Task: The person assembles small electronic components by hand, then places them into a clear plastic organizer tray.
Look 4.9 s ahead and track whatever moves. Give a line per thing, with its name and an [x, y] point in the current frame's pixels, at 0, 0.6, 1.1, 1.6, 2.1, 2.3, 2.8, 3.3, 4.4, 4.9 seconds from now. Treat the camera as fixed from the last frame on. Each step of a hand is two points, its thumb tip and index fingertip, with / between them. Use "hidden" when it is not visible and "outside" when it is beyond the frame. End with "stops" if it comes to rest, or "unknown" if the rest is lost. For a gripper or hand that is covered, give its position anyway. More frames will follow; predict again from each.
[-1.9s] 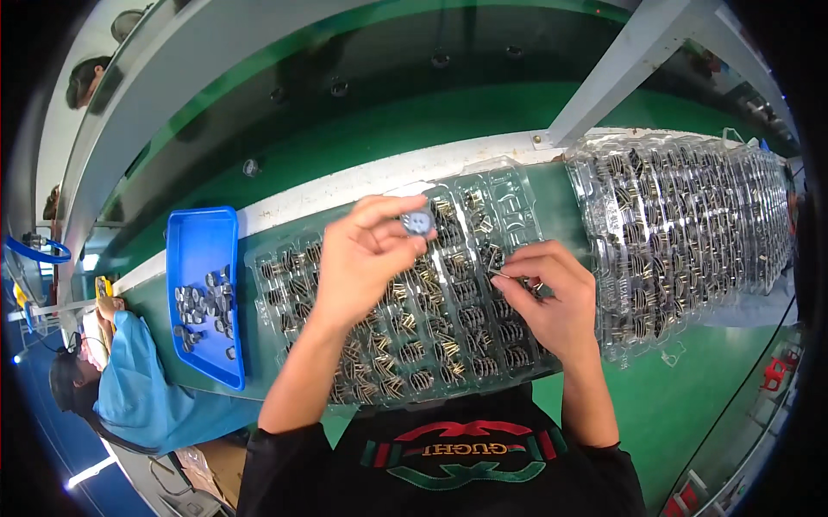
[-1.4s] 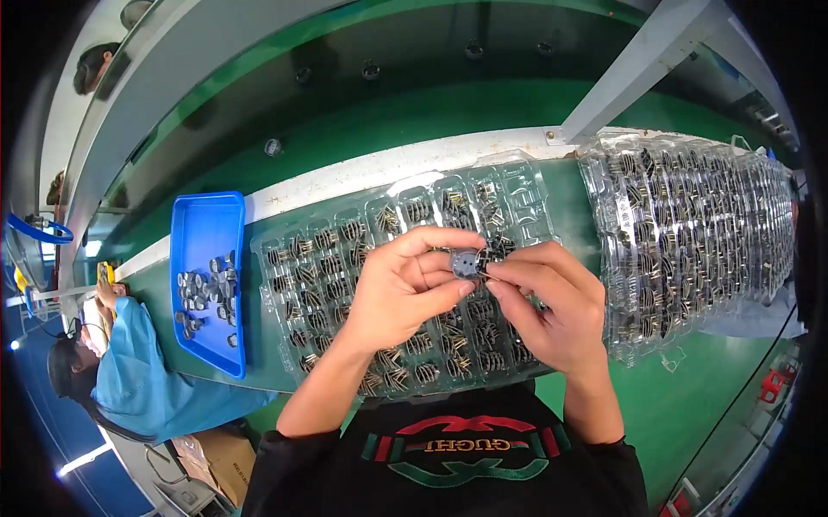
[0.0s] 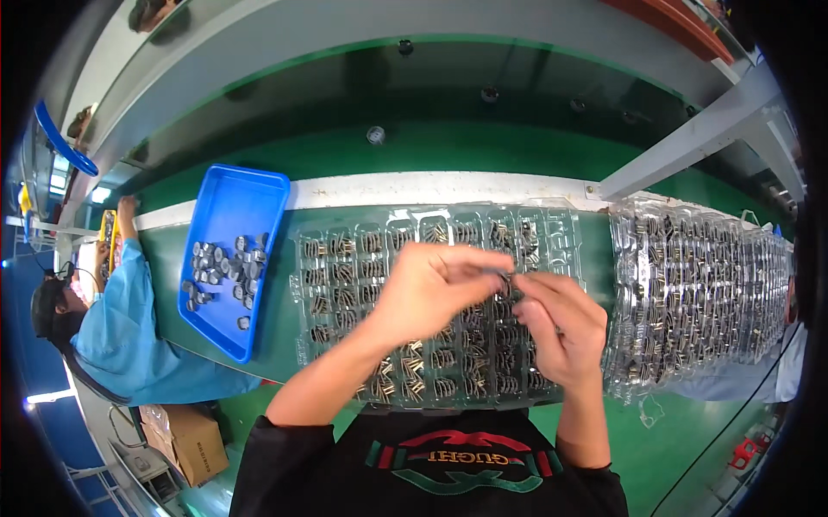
grey round plastic housing: [501, 280] [490, 169] [479, 106] stops
grey round plastic housing: [375, 134] [375, 134] [418, 129] [536, 255] [528, 292] [524, 292] [519, 298] [389, 110] [426, 109] [426, 109]
grey round plastic housing: hidden hidden [311, 162] [311, 162] [311, 162] [311, 162] [311, 162] [311, 162] [399, 185] [476, 293]
small black disc with metal pins: hidden hidden [560, 254] [538, 278] [524, 311] [524, 301] hidden hidden hidden hidden
small black disc with metal pins: hidden hidden hidden hidden hidden hidden hidden hidden [525, 281] [499, 299]
left hand: [490, 282]/[501, 254] [342, 100]/[337, 97] [424, 148]/[425, 124] [474, 260]/[491, 230] [498, 319]/[507, 276] [493, 320]/[501, 279] [499, 320]/[507, 279] [384, 110]/[384, 101] [393, 204]/[404, 156] [479, 320]/[483, 259]
right hand: [529, 298]/[529, 275] [545, 259]/[540, 248] [566, 264]/[564, 241] [530, 294]/[534, 265] [518, 318]/[536, 303] [525, 307]/[543, 292] [517, 301]/[530, 282] [563, 251]/[562, 237] [523, 288]/[535, 272] [500, 305]/[506, 295]

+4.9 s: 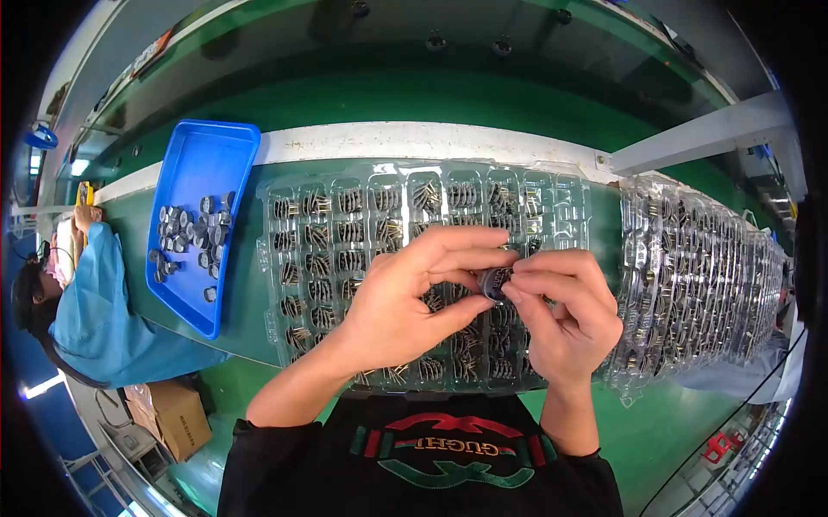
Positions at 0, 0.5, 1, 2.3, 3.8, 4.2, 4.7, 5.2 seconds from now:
grey round plastic housing: [495, 283] [472, 287] hidden [558, 74] stops
grey round plastic housing: hidden hidden hidden hidden [486, 282] [485, 284] [486, 300] [380, 87]
left hand: [479, 302]/[490, 229] [483, 301]/[495, 242] [397, 209]/[384, 174] [218, 187]/[210, 200] [475, 313]/[476, 256] [462, 299]/[480, 249] [465, 322]/[478, 267] [369, 89]/[370, 72]
right hand: [505, 287]/[515, 276] [497, 282]/[511, 269] [536, 291]/[533, 260] [553, 259]/[558, 253] [503, 296]/[518, 274] [509, 294]/[529, 278] [489, 291]/[503, 280] [569, 276]/[574, 260]

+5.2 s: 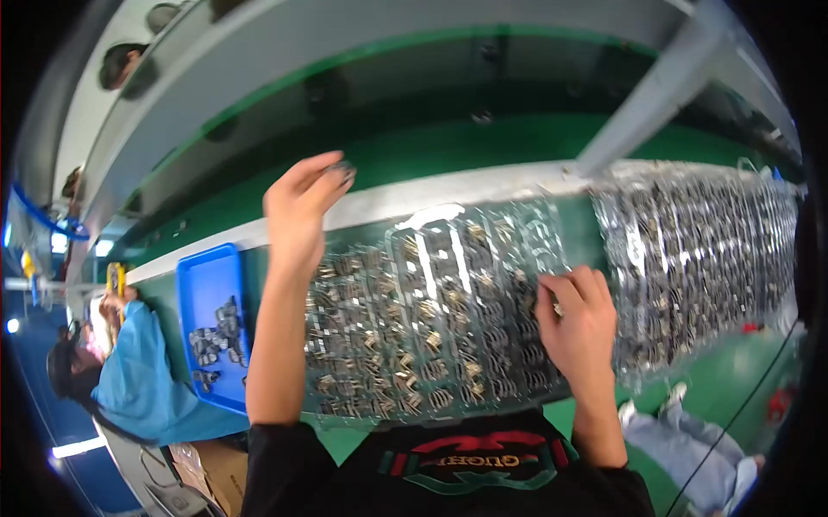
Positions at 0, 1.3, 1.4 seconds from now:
grey round plastic housing: [343, 171] [350, 121] [350, 121]
left hand: [337, 171]/[337, 155] [240, 346]/[227, 328] [237, 351]/[226, 333]
right hand: [549, 292]/[548, 276] [541, 305]/[543, 297] [538, 302]/[541, 293]

